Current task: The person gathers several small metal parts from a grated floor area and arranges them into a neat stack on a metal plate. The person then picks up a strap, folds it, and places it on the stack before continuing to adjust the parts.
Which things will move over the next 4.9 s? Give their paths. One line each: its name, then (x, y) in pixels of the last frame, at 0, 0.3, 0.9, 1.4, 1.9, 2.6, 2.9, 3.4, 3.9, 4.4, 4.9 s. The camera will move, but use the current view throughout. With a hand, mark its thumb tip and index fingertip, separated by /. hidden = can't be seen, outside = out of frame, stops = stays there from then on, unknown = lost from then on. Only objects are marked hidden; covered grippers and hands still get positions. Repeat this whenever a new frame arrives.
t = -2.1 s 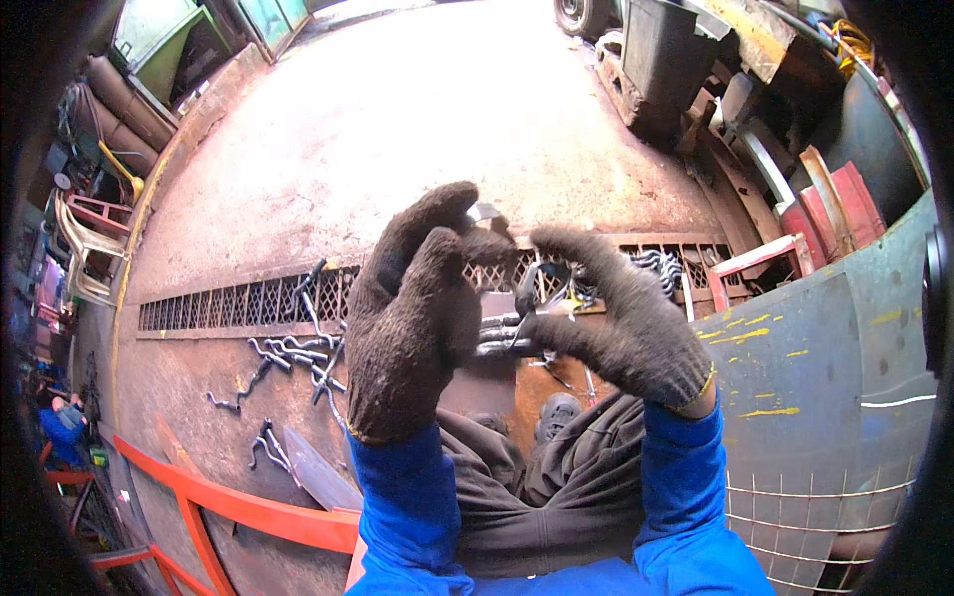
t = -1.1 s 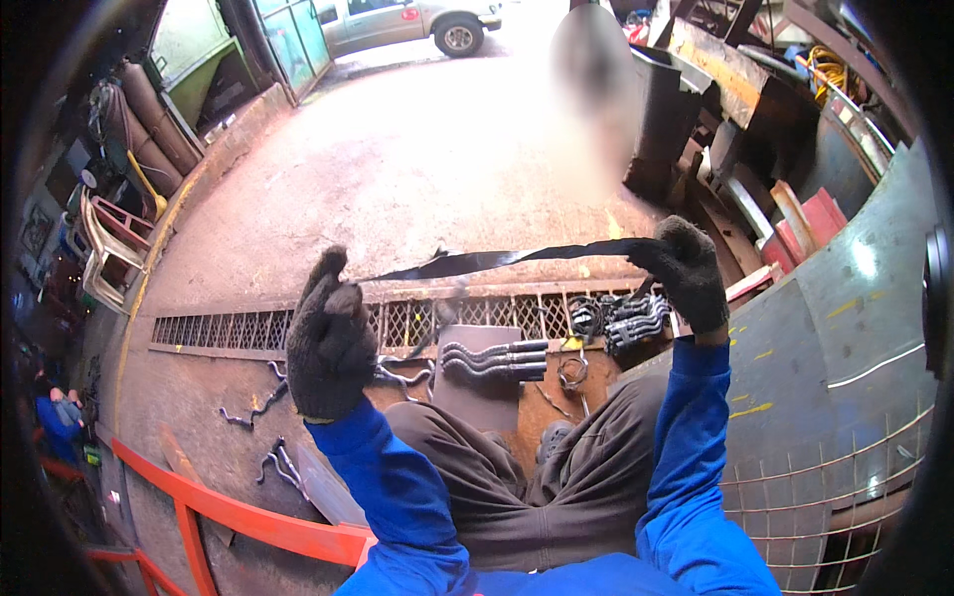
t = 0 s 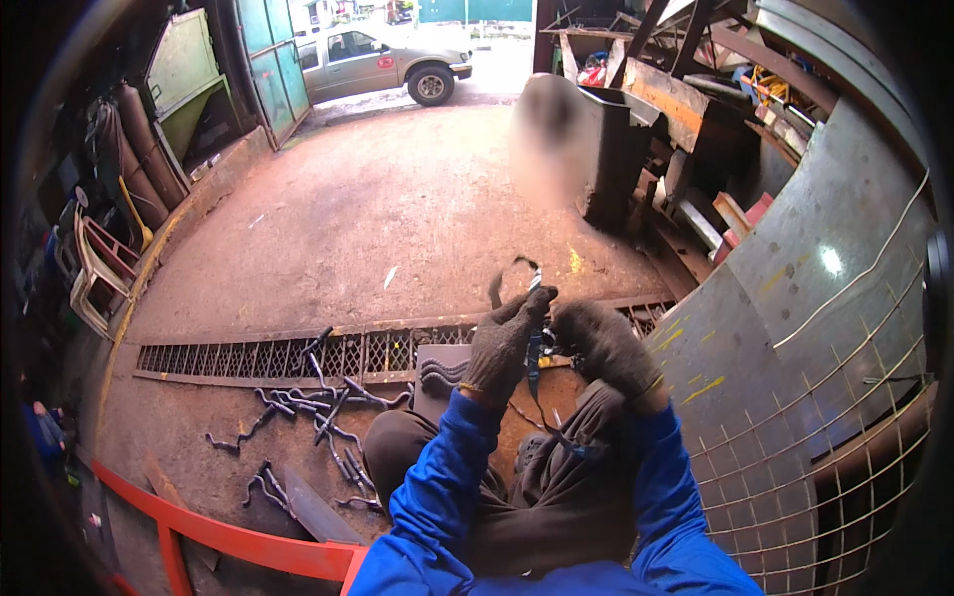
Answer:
black rubber strap: (534, 340) (539, 329) (452, 332) (498, 318) (494, 313) (497, 262) (490, 279) (481, 272) (468, 287) (458, 288) (475, 272)
left hand: (540, 297)/(549, 293) (538, 298)/(550, 299) (395, 260)/(410, 254) (439, 271)/(456, 260) (477, 281)/(490, 287) (490, 290)/(493, 301) (486, 281)/(484, 283) (472, 278)/(481, 275) (465, 287)/(471, 279) (474, 301)/(471, 283) (477, 286)/(469, 270)
right hand: (564, 319)/(558, 318) (538, 364)/(528, 358) (537, 444)/(534, 435) (563, 259)/(549, 258) (552, 206)/(543, 202) (496, 275)/(514, 269) (493, 270)/(505, 277) (499, 281)/(488, 285) (479, 294)/(474, 304) (474, 286)/(467, 296) (474, 293)/(477, 313)

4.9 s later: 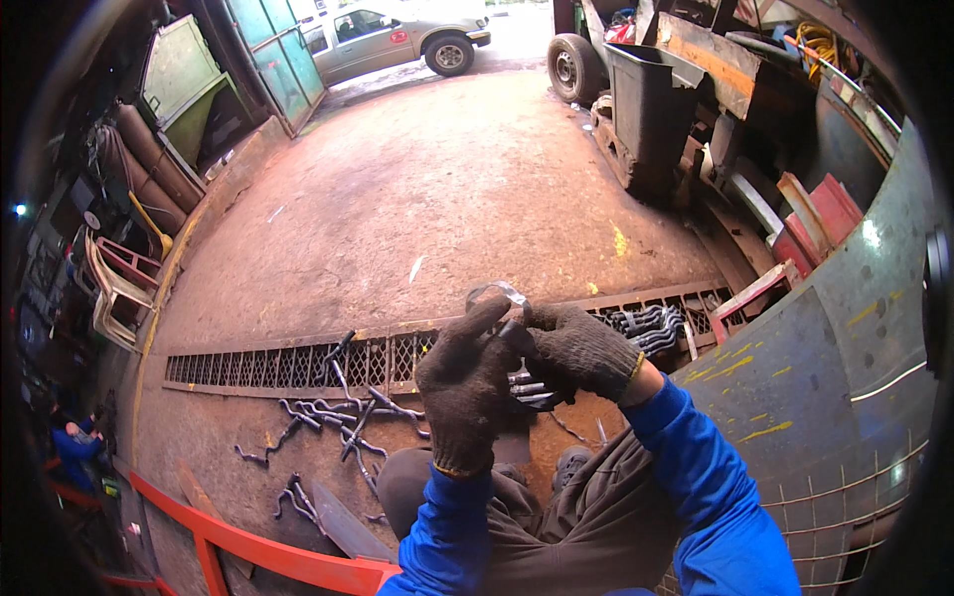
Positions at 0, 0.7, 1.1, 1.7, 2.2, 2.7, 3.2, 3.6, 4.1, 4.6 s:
black rubber strap: (507, 302) (474, 314) (470, 306) (459, 322) (449, 312) (451, 306) (450, 314) (432, 330) (452, 331) (440, 336)
left hand: (508, 328)/(498, 303) (458, 323)/(472, 312) (470, 327)/(484, 315) (448, 341)/(461, 318) (457, 325)/(462, 316) (457, 342)/(466, 318) (445, 343)/(447, 305) (429, 326)/(426, 294) (441, 316)/(456, 302) (418, 320)/(430, 306)
right hand: (506, 331)/(511, 349) (507, 365)/(512, 381) (493, 344)/(478, 328) (508, 405)/(488, 396) (508, 405)/(485, 390) (513, 415)/(494, 404) (498, 402)/(479, 389) (502, 401)/(484, 387) (504, 402)/(489, 384) (514, 429)/(493, 412)

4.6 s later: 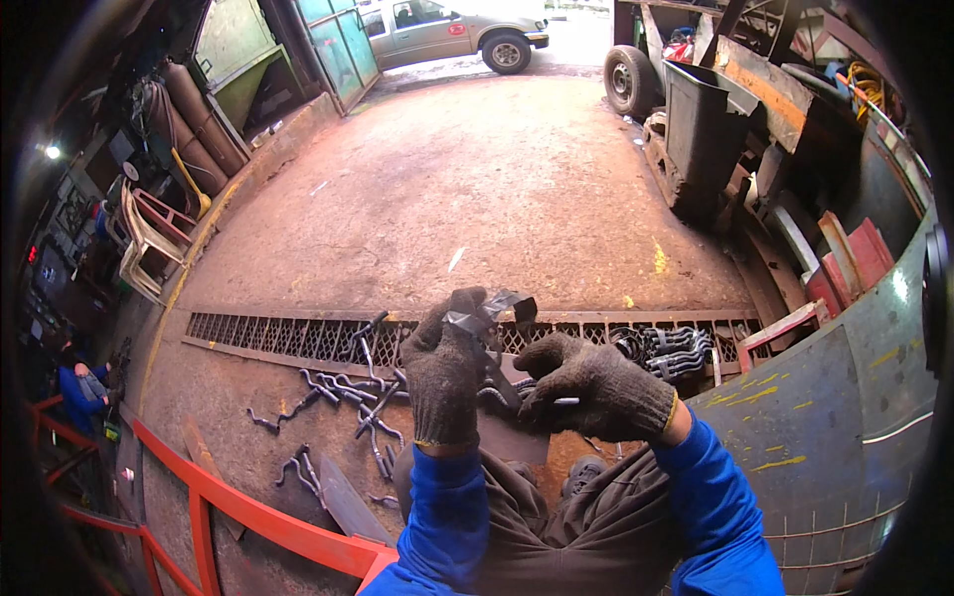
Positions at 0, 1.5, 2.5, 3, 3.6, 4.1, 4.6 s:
black rubber strap: (486, 325) (524, 312) (542, 316) (557, 346) (549, 339) (549, 325) (540, 333)
left hand: (467, 305)/(479, 294) (520, 305)/(533, 319) (534, 320)/(541, 325) (537, 335)/(535, 338) (526, 323)/(527, 327) (520, 349)/(504, 319) (498, 307)/(510, 304)
right hand: (545, 426)/(529, 406) (563, 322)/(546, 311) (558, 329)/(546, 320) (559, 359)/(551, 354) (551, 350)/(548, 346) (563, 353)/(557, 325) (565, 331)/(556, 333)

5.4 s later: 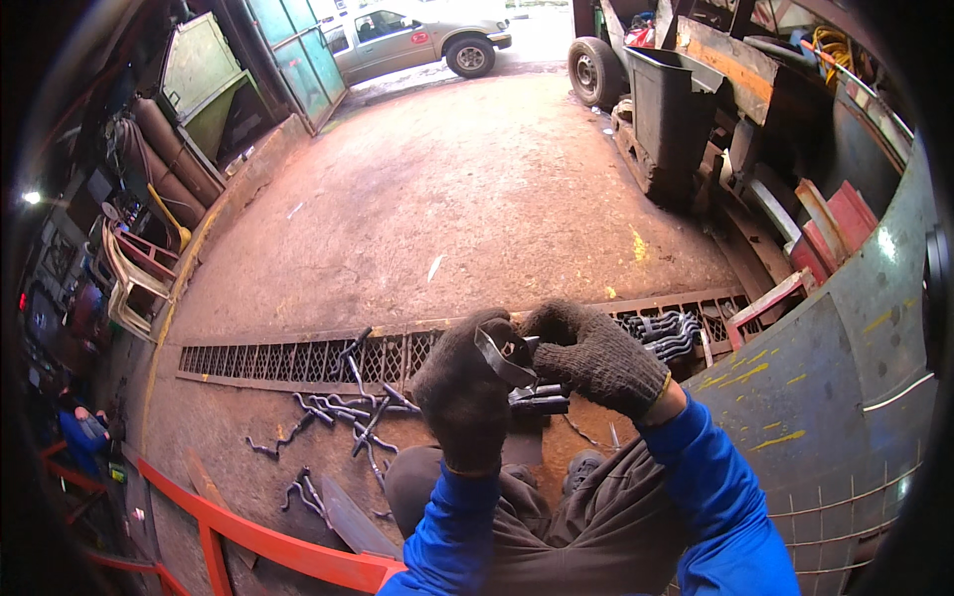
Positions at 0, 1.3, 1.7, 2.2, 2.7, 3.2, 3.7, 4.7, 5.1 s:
black rubber strap: (510, 358) (488, 347) (482, 345) (475, 344) (509, 367) (526, 336) (486, 347) (488, 350) (496, 337)
left hand: (507, 340)/(492, 325) (454, 333)/(464, 320) (445, 338)/(454, 321) (444, 334)/(450, 323) (504, 373)/(475, 331) (509, 342)/(509, 326) (487, 339)/(465, 309) (439, 325)/(453, 315) (469, 343)/(454, 316)
right hand: (524, 359)/(523, 341) (521, 370)/(510, 354) (526, 353)/(516, 346) (511, 360)/(521, 336) (523, 356)/(547, 337) (520, 343)/(541, 336) (501, 365)/(520, 335) (518, 371)/(510, 356) (536, 336)/(526, 334)

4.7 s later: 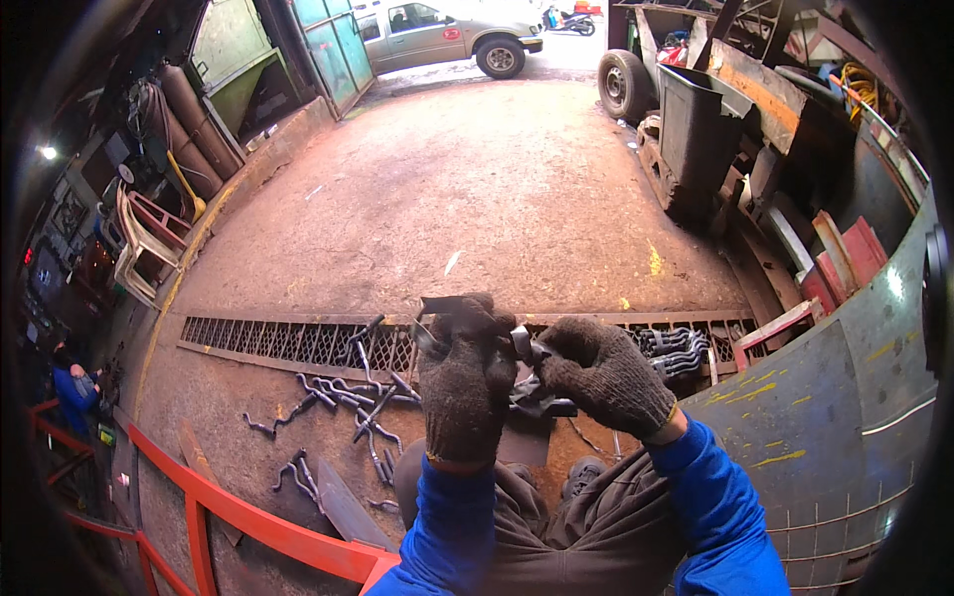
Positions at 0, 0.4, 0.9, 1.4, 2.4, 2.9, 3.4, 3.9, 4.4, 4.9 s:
black rubber strap: (519, 344) (528, 331) (535, 327) (511, 345) (546, 330) (539, 375) (511, 385) (508, 375) (523, 365) (543, 361)
left hand: (474, 314)/(487, 306) (504, 334)/(490, 307) (487, 311)/(504, 310) (444, 317)/(464, 306) (480, 324)/(494, 323) (481, 322)/(501, 318) (522, 366)/(481, 325) (517, 363)/(483, 342) (502, 331)/(504, 309) (515, 345)/(516, 319)
right hand: (546, 367)/(538, 352) (566, 335)/(555, 332) (557, 348)/(553, 314) (542, 368)/(532, 351) (567, 335)/(561, 312) (563, 387)/(543, 383) (552, 377)/(545, 398) (551, 369)/(547, 387) (561, 382)/(556, 363) (566, 368)/(573, 343)

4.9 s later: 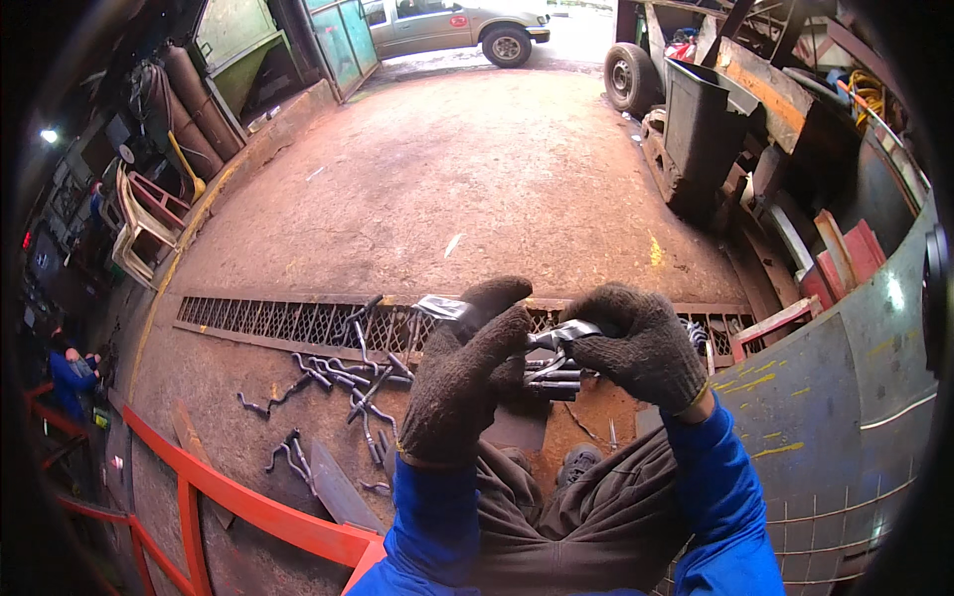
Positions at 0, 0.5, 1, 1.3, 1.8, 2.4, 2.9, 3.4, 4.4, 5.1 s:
black rubber strap: (546, 337) (558, 304) (570, 300) (601, 293) (607, 346) (561, 307) (582, 349) (575, 332) (570, 377) (561, 374)
left hand: (519, 317)/(519, 293) (526, 318)/(512, 280) (548, 332)/(551, 328) (561, 349)/(564, 321) (607, 429)/(593, 433) (527, 327)/(553, 343) (564, 350)/(563, 344) (540, 310)/(538, 320) (558, 386)/(554, 379) (560, 399)/(552, 398)
right hand: (569, 345)/(576, 320) (596, 298)/(597, 264) (604, 280)/(606, 266) (615, 274)/(605, 264) (626, 277)/(608, 270) (584, 341)/(585, 292) (601, 377)/(579, 331) (618, 349)/(603, 318) (585, 374)/(575, 361) (567, 346)/(565, 343)

